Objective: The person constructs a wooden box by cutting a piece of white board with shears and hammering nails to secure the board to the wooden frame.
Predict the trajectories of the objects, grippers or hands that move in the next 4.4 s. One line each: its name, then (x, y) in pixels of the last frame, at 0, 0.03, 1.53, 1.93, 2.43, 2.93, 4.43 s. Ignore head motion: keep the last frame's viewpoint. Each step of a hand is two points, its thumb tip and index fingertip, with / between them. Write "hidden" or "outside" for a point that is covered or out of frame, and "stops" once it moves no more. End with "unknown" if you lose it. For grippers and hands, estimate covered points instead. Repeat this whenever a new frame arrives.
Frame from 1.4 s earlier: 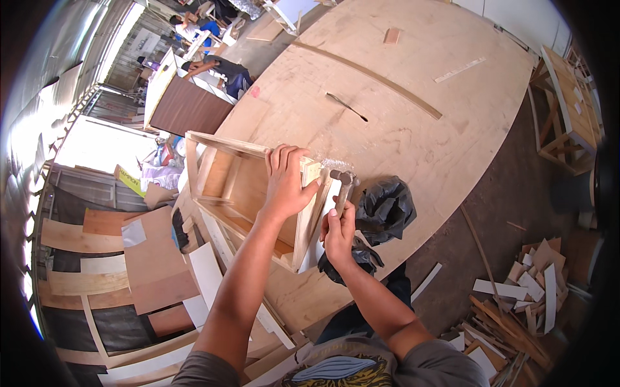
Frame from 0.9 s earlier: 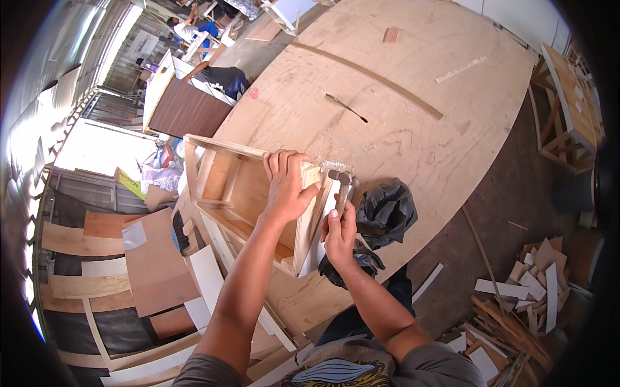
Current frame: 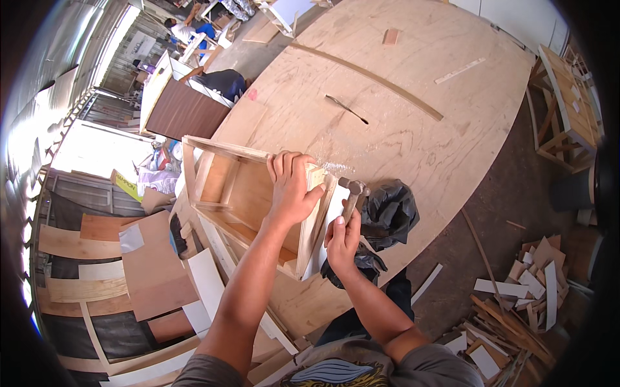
hammer with wooden handle: (350, 202) (345, 198) (358, 204) (340, 193) (341, 191) (354, 198) (366, 195)
left hand: (322, 186)/(312, 159) (322, 186)/(312, 159) (323, 186)/(314, 161) (322, 187)/(313, 161) (321, 185)/(313, 159) (322, 182)/(312, 161) (314, 167)/(313, 157)
right hand: (338, 214)/(338, 200) (338, 214)/(338, 200) (344, 215)/(348, 200) (336, 210)/(346, 193) (337, 209)/(347, 191) (345, 215)/(354, 198) (344, 208)/(349, 193)

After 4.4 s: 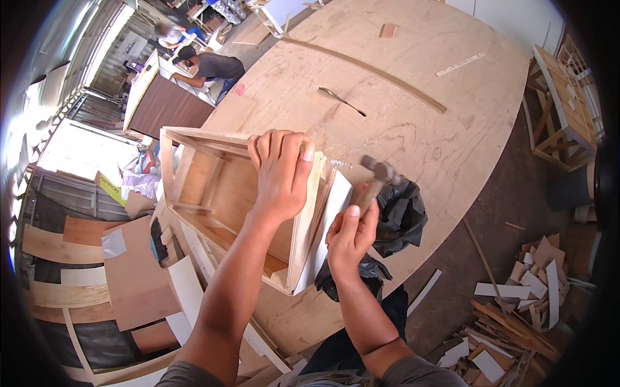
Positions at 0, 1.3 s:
hammer with wooden handle: (371, 191) (338, 183)
right hand: (345, 206)/(350, 188) (330, 196)/(328, 182)

